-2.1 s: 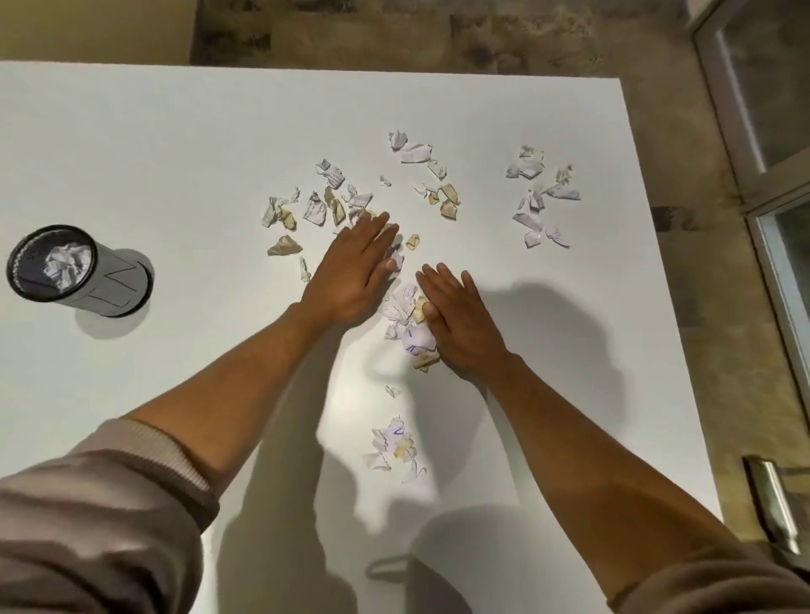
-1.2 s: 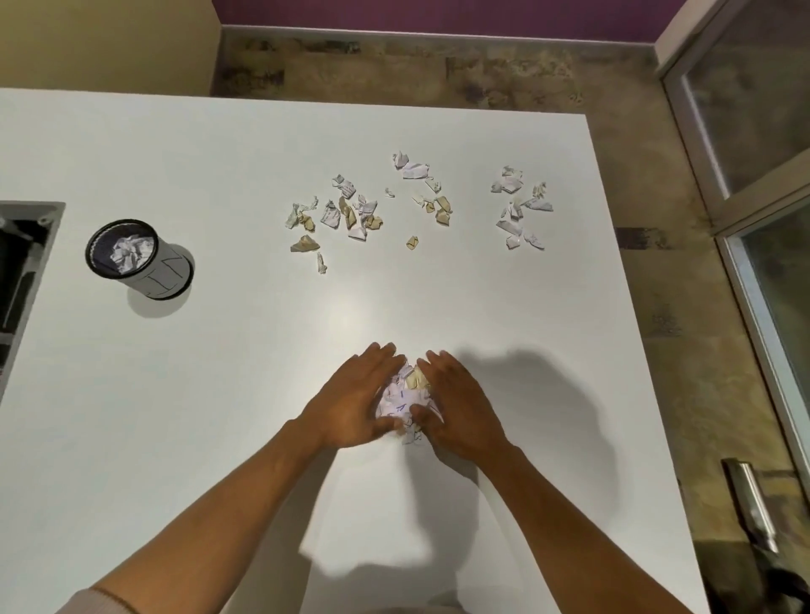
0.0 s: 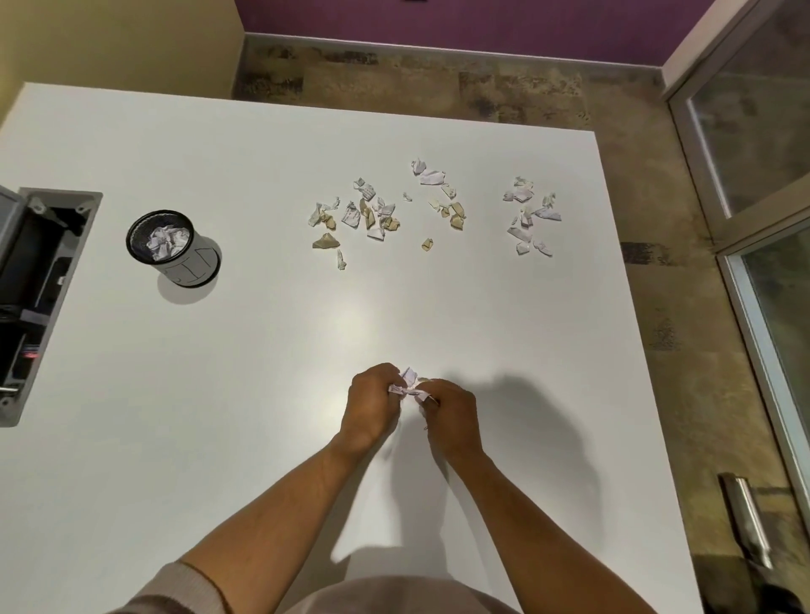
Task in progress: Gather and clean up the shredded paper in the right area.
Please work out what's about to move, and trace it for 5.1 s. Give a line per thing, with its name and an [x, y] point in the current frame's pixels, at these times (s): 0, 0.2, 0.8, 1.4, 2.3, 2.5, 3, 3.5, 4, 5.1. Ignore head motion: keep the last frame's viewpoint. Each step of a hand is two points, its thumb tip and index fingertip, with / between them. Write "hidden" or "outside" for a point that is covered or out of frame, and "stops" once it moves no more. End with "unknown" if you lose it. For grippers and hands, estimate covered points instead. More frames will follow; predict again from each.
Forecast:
bunch of white paper scraps: [404, 384] [380, 378] [232, 322] [126, 217] [162, 228] [152, 227] [125, 225] [125, 225] hidden hidden
bunch of white and tan paper scraps: [423, 394] [427, 385] [328, 327] [224, 270] [219, 286] [231, 292] [219, 272] [161, 226] [144, 240] hidden
left hand: [406, 372]/[403, 399] [385, 378]/[385, 379] [250, 324]/[242, 315] [153, 227]/[143, 219] [161, 235]/[175, 228] [169, 247]/[177, 252] [123, 221]/[136, 210] [217, 346]/[219, 320] stops
right hand: [420, 390]/[415, 404] [416, 381]/[416, 377] [324, 326]/[313, 320] [216, 270]/[211, 260] [210, 286]/[202, 280] [221, 290]/[218, 283] [207, 272]/[207, 267] [142, 225]/[150, 222] [154, 242]/[152, 236] [159, 240]/[161, 247]

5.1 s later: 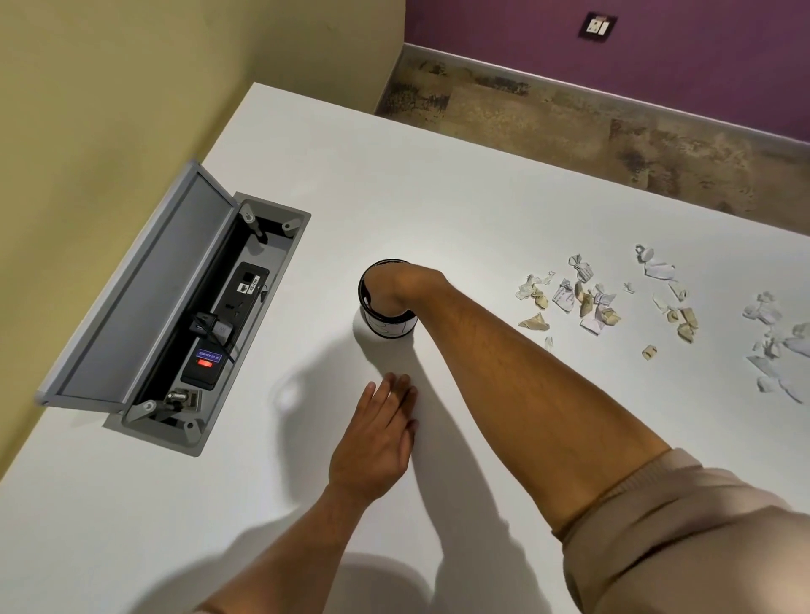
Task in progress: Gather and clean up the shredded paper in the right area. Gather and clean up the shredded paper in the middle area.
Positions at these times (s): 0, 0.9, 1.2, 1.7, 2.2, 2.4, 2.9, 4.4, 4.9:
small clump of white paper scraps: [649, 568] [649, 568] [649, 568] [616, 502] [590, 458] stops
bunch of mixed white and brown paper scraps: [568, 300] [568, 300] [568, 300] [568, 300] [568, 300] [568, 300] [568, 300] [560, 298] [536, 296]
bunch of crumpled white and tan paper scraps: [681, 319] [681, 319] [681, 319] [681, 319] [681, 319] [681, 319] [681, 319] [581, 331] [606, 332]
left hand: [410, 423]/[411, 386] [419, 433]/[418, 401] [521, 474]/[519, 436] [551, 467]/[546, 428] [549, 466]/[546, 427] [553, 431]/[547, 402] [564, 426]/[553, 391] stops
right hand: [386, 296]/[387, 305] [577, 498]/[602, 471] [613, 608]/[677, 608] [585, 516]/[632, 506] [667, 501]/[682, 475] [629, 505]/[660, 481] [743, 424]/[768, 418] [598, 321]/[586, 300] [555, 299]/[554, 269]

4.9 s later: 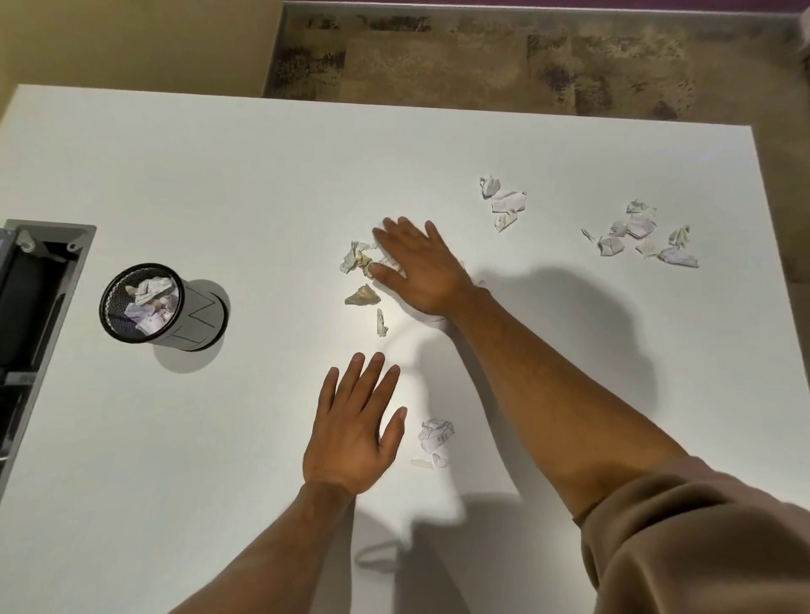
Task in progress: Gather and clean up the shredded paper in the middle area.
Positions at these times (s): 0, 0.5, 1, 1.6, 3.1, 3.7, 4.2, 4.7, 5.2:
small clump of white paper scraps: [435, 438] [435, 438] [435, 438] [443, 459] hidden hidden hidden hidden hidden
bunch of mixed white and brown paper scraps: [370, 263] [380, 325] [405, 329] [427, 423] [369, 438] [135, 367] [149, 298] [145, 298] [141, 298]
bunch of crumpled white and tan paper scraps: [448, 289] [470, 285] [449, 336] [445, 424] [459, 451] [339, 439] [293, 395] [275, 389] [274, 408]
left hand: [396, 408]/[391, 368] [397, 409]/[389, 380] [411, 326]/[384, 281] [440, 469]/[431, 385] [367, 444]/[372, 433] [169, 368]/[151, 354] [145, 300]/[148, 289] [156, 294]/[167, 287] [135, 299]/[149, 261]
right hand: [375, 264]/[379, 228] [413, 317]/[400, 293] [459, 302]/[461, 268] [450, 410]/[445, 371] [453, 456]/[458, 442] [331, 441]/[327, 434] [289, 409]/[278, 398] [263, 401]/[256, 383] [261, 422]/[258, 401]

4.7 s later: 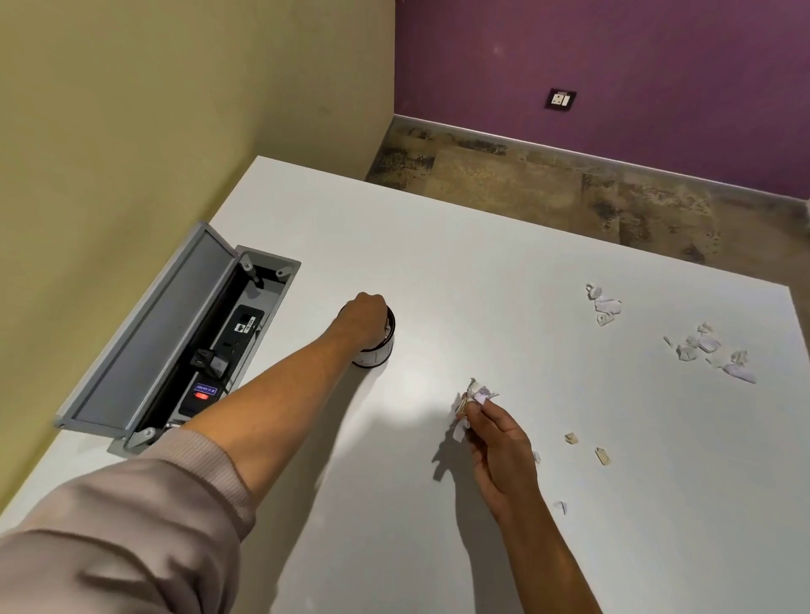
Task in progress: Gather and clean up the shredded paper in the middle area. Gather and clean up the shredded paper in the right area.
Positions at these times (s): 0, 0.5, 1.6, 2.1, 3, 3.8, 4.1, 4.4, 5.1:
bunch of crumpled white and tan paper scraps: [470, 405] [466, 419] [431, 368] [374, 310] [351, 324] [349, 322] [363, 324] [363, 324] hidden
left hand: [371, 322]/[371, 318] [371, 323]/[378, 298] [325, 375]/[333, 368] [355, 430]/[353, 405] [356, 429]/[352, 402] [355, 431]/[351, 402] [355, 431]/[352, 406] [353, 433]/[348, 411] [560, 519]/[522, 447]
right hand: [468, 411]/[466, 397] [465, 426]/[463, 411] [425, 371]/[430, 360] [367, 315]/[371, 308] [363, 328]/[352, 323] [368, 329]/[357, 326] [422, 351]/[398, 327] [512, 458]/[504, 446] [574, 541]/[597, 512]

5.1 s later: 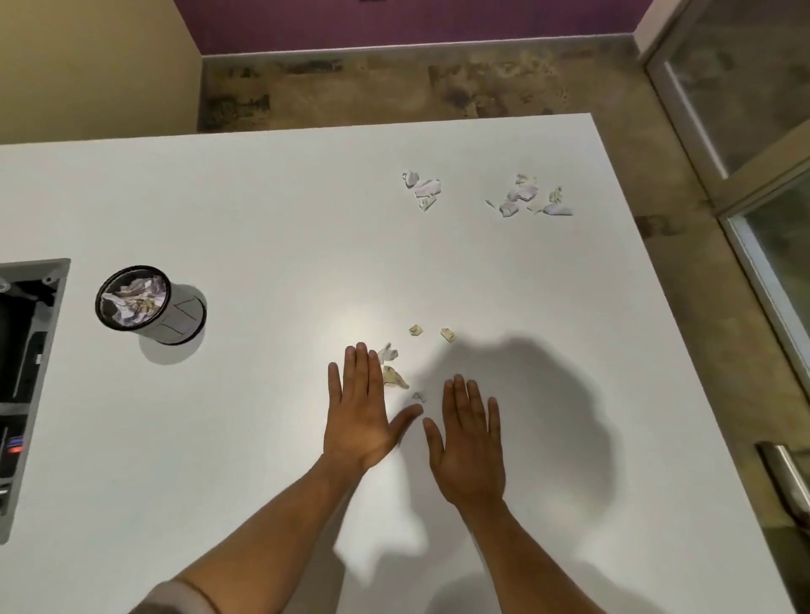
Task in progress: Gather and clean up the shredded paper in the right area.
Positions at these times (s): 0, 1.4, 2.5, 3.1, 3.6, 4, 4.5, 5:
bunch of torn white paper pieces: [529, 199] [522, 198] [434, 262] [429, 266] [429, 314] [432, 322] [431, 344] [437, 358]
small bunch of white paper pieces: [423, 190] [423, 190] [423, 190] [405, 242] [407, 299] [413, 302] [424, 333] [424, 352]
left hand: [416, 407]/[370, 357] [376, 319]/[372, 292] [375, 317]/[372, 293] [376, 318]/[373, 293] [376, 318]/[372, 295] [376, 317]/[372, 296] [422, 341]/[443, 286] [421, 388]/[417, 320]
right hand: [432, 421]/[453, 386] [529, 194]/[559, 180] [443, 250]/[430, 245] [402, 223]/[392, 206] [430, 284]/[416, 271] [441, 316]/[439, 288] [401, 358]/[440, 305] [424, 378]/[447, 319]

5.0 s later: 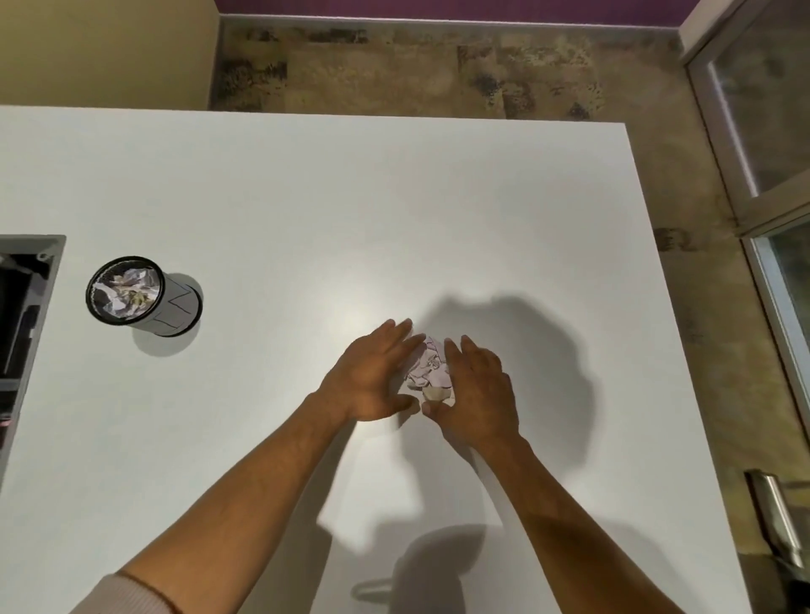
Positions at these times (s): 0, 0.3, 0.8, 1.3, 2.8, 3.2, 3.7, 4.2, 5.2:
bunch of torn white paper pieces: [434, 373] [432, 366] [427, 378] [427, 379] [252, 343] [221, 324] [144, 275] [119, 296] [123, 299]
small bunch of white paper pieces: [421, 368] [422, 363] [418, 375] [370, 375] [151, 284] [107, 293] [107, 293] hidden hidden
left hand: [415, 407]/[417, 335] [415, 380]/[427, 340] [409, 372]/[414, 383] [376, 374]/[375, 380] [123, 294]/[145, 277] [66, 315]/[76, 294] [197, 415]/[193, 386] stops
right hand: [419, 397]/[448, 338] [425, 378]/[435, 338] [439, 387]/[430, 377] [420, 383]/[420, 380] [229, 350]/[224, 339] [196, 332]/[187, 328] [111, 284]/[106, 281] [121, 299]/[117, 301] [124, 298]/[122, 284]

